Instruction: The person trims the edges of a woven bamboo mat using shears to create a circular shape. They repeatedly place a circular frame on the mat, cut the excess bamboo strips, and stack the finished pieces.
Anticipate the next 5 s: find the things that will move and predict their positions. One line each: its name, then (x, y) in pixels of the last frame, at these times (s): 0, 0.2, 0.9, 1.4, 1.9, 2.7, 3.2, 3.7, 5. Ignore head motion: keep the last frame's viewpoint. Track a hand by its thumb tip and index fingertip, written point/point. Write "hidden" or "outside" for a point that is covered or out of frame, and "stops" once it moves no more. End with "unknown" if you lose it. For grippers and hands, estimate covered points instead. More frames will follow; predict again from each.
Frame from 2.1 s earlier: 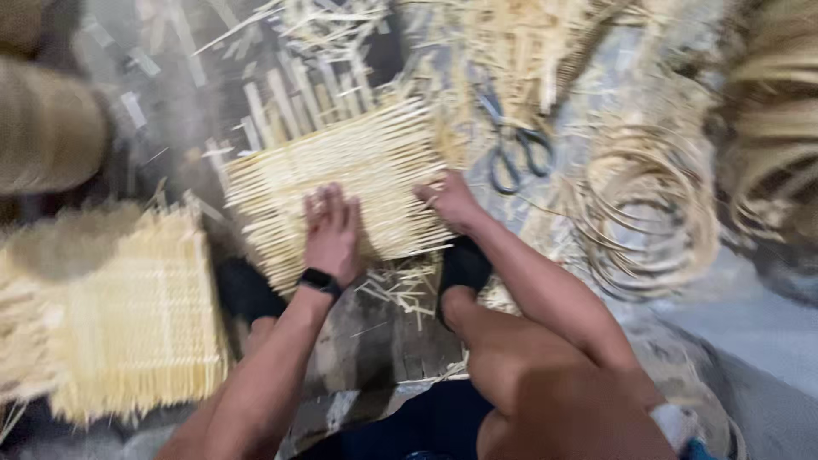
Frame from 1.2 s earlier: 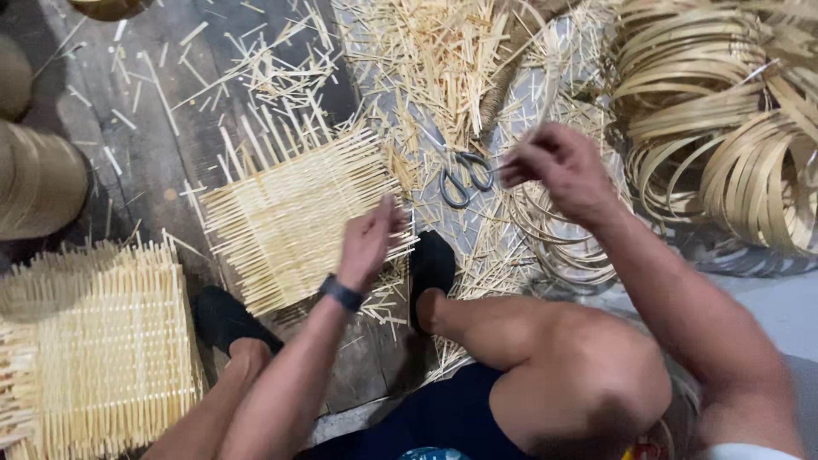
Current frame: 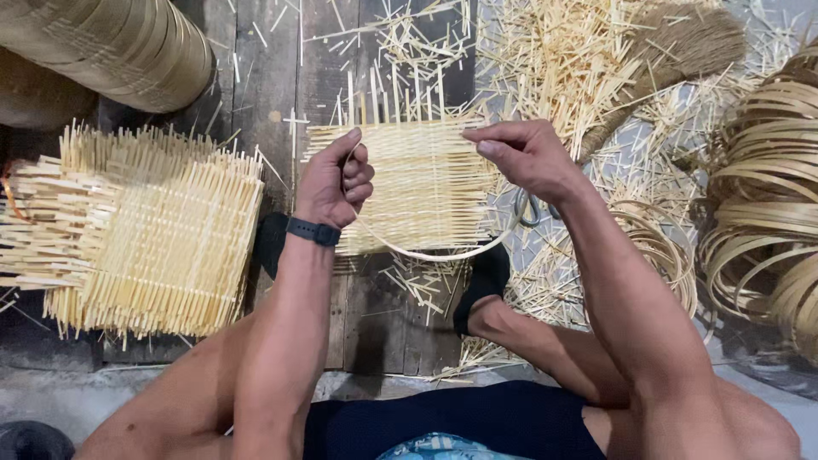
woven bamboo mat: (403, 183) (403, 183) (403, 183) (403, 183) (403, 183) (404, 159) (401, 168) (404, 176) (386, 191)
thin bamboo hoop: (432, 185) (412, 172) (397, 190) (398, 190) (399, 190) (404, 179) (402, 180) (403, 186) (389, 195)
left hand: (355, 127)/(357, 155) (331, 131)/(346, 147) (344, 190)/(338, 180) (345, 187)/(338, 184) (347, 190)/(341, 186) (386, 133)/(385, 129) (381, 135)/(380, 134) (386, 131)/(378, 150) (340, 166)/(345, 174)
right hand: (477, 147)/(467, 132) (475, 144)/(467, 126) (449, 172)/(453, 165) (451, 179)/(453, 172) (451, 181)/(454, 175) (377, 226)/(370, 193) (395, 148)/(394, 128) (409, 119)/(411, 122) (349, 145)/(361, 142)

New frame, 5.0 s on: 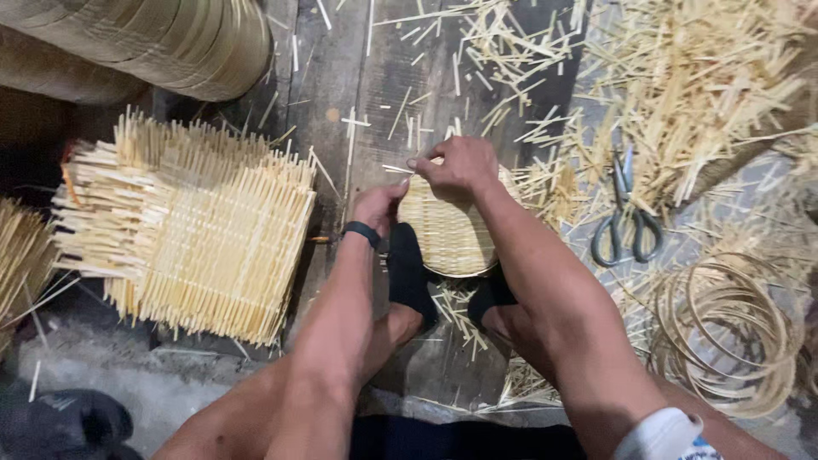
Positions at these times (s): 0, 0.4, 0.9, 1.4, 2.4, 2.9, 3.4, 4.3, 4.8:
woven bamboo mat: (454, 220) (456, 227) (499, 208) (492, 195) (503, 213) (504, 216) (495, 216) (488, 208) (499, 212)
thin bamboo hoop: (456, 217) (456, 226) (497, 211) (490, 197) (500, 213) (503, 216) (493, 216) (489, 211) (500, 214)
round wooden mold with block handle: hidden hidden (496, 209) (491, 192) (508, 207) (511, 214) (502, 216) (489, 208) (500, 213)
large metal shears: (624, 211) (624, 211) (642, 209) (626, 236) (577, 202) (576, 194) (582, 192) (578, 194) (583, 215)
left hand: (407, 180)/(412, 186) (464, 201)/(458, 170) (461, 268)/(478, 252) (522, 199)/(440, 174) (511, 239)/(489, 175) (501, 247)/(509, 175) (501, 248)/(506, 184) (520, 227)/(504, 185) (526, 240)/(526, 202)
right hand: (419, 163)/(432, 156) (722, 215)/(717, 208) (624, 244)/(635, 239) (610, 266)/(618, 249) (580, 220)/(599, 211) (581, 207)/(599, 196) (575, 212)/(607, 193) (575, 213)/(597, 203) (573, 234)/(602, 219)

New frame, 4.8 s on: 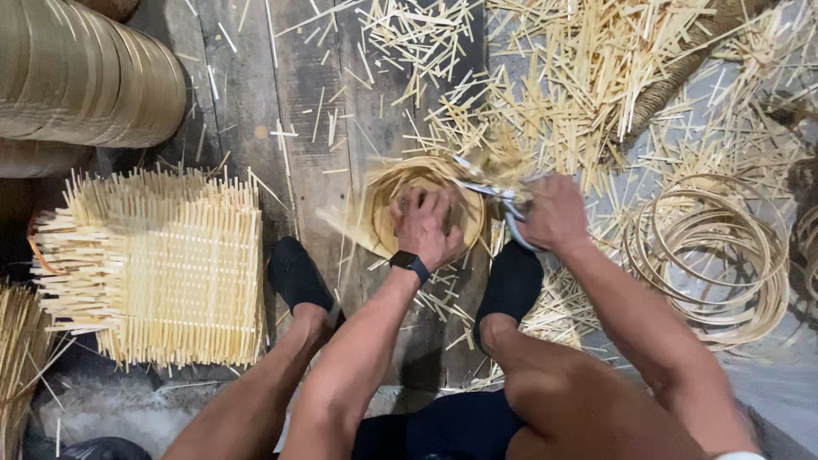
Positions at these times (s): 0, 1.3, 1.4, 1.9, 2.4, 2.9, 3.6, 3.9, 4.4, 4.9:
woven bamboo mat: (422, 208) (426, 213) (429, 213) (429, 214) (425, 217) (428, 216) (431, 217) (430, 221) (430, 226) (434, 217)
thin bamboo hoop: (424, 210) (426, 216) (429, 215) (429, 216) (425, 217) (428, 216) (431, 217) (430, 221) (430, 226) (434, 217)
round wooden mold with block handle: (424, 208) (433, 217) (436, 217) (433, 214) (430, 217) (434, 221) (436, 219) (435, 222) (434, 231) (437, 218)
large metal shears: (506, 195) (493, 179) (487, 176) (486, 177) (482, 176) (486, 173) (486, 172) (510, 167) (535, 166) (578, 236)
left hand: (455, 231)/(448, 193) (453, 231)/(433, 178) (452, 242)/(441, 182) (441, 249)/(454, 194) (457, 237)/(435, 189) (444, 253)/(453, 207) (455, 249)/(433, 188) (443, 258)/(435, 194) (430, 261)/(449, 204) (452, 247)/(433, 187)
right hand: (508, 214)/(537, 193) (518, 202)/(528, 174) (513, 204)/(529, 170) (514, 193)/(525, 167) (522, 193)/(533, 189) (517, 194)/(525, 175) (512, 194)/(525, 172) (528, 183)/(537, 164) (542, 159)/(546, 155) (588, 240)/(598, 239)

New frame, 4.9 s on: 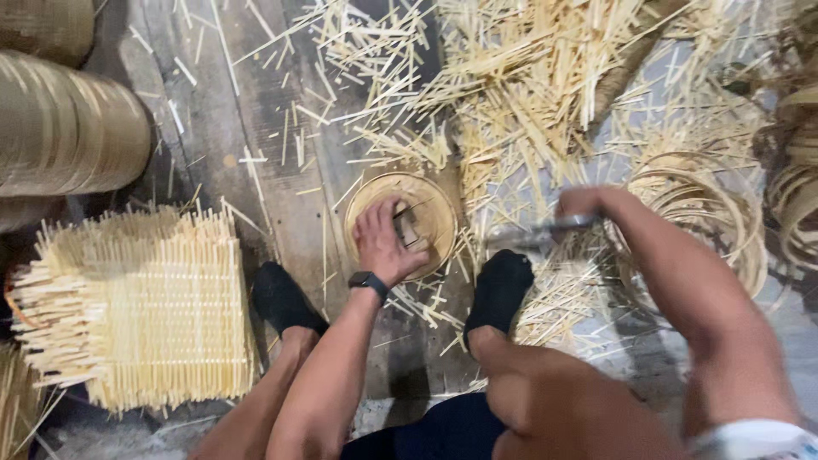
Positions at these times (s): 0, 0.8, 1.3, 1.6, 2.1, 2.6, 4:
woven bamboo mat: (403, 225) (398, 232) (411, 229) (410, 232) (409, 230) (415, 228) (417, 215)
large metal shears: (550, 230) (525, 159) stops
straw broom with wrapped handle: (633, 57) (633, 57) (633, 57) (650, 50) outside (694, 83) (694, 83)
left hand: (424, 253)/(399, 196) (374, 185)/(368, 181) (405, 177)/(398, 172) (352, 216)/(347, 221) (363, 226)/(360, 227) (362, 218)/(363, 225) (400, 262)/(393, 245)
right hand: (561, 233)/(570, 232) (489, 204)/(497, 199) (451, 215)/(459, 217) (580, 125)/(602, 132) (612, 74)/(611, 69) (513, 207)/(511, 223) (468, 216)/(487, 198)

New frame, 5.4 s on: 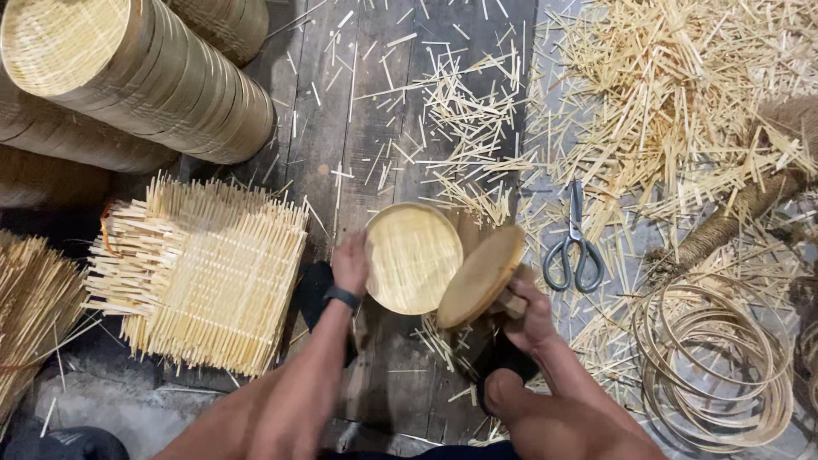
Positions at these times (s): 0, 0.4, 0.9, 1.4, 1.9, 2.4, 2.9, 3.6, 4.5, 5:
woven bamboo mat: (412, 258) (389, 175) (349, 22) (349, 22) (349, 22) (349, 22) (349, 22) (349, 22) (349, 22) hidden
thin bamboo hoop: (412, 258) (388, 175) (350, 20) (350, 20) (350, 20) (350, 20) (350, 20) (350, 20) (350, 20) hidden
round wooden mold with block handle: (483, 277) (526, 275) (460, 259) (434, 247) (434, 247) hidden hidden hidden hidden hidden
woven bamboo mat: (224, 279) (224, 279) (224, 279) (207, 261) (198, 204) (452, 255) (442, 254) (442, 235) (433, 253) (433, 253)
thin bamboo hoop: hidden hidden hidden hidden hidden hidden hidden hidden (544, 247) (460, 279)
left hand: (361, 235)/(366, 239) (368, 222)/(374, 217) (413, 239)/(421, 245) (279, 289)/(234, 266) (197, 237)/(198, 235) (467, 337)/(470, 305) (388, 258)/(385, 252) (429, 305)/(450, 261) (464, 229)/(502, 222) (383, 219)/(386, 249)
right hand: (516, 281)/(498, 268) (558, 288)/(537, 267) (510, 264)/(485, 262) (494, 278)/(487, 281) (501, 270)/(486, 272) (501, 265)/(501, 262) (489, 264)/(496, 255) (504, 250)/(518, 244) (582, 293)/(575, 274) (552, 211)/(547, 249)

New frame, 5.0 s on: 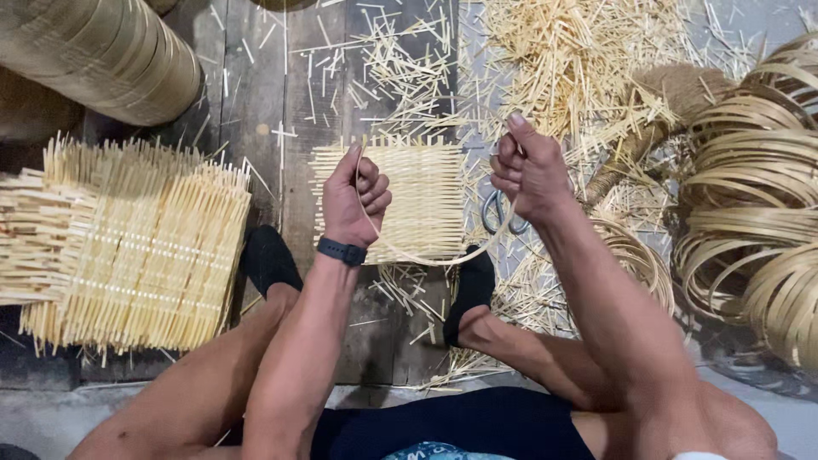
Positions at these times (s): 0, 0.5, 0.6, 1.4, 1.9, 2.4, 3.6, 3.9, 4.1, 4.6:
thin bamboo hoop: (437, 192) (418, 176) (404, 176) (393, 202) (398, 204) (396, 202) (400, 196) (399, 199) (397, 201) (394, 205)
left hand: (351, 144)/(357, 175) (335, 158)/(345, 182) (324, 163)/(338, 179) (343, 208)/(335, 202) (348, 215)/(340, 208) (347, 215)/(339, 211) (385, 144)/(386, 147) (386, 151)/(381, 161) (384, 152)/(379, 166) (372, 156)/(368, 175)
right hand: (518, 112)/(514, 150) (496, 127)/(484, 154) (473, 150)/(463, 158) (445, 193)/(447, 186) (445, 191)/(448, 185) (444, 192)/(446, 192) (407, 144)/(406, 141) (409, 138)/(407, 141) (415, 148)/(419, 168) (415, 145)/(421, 172)

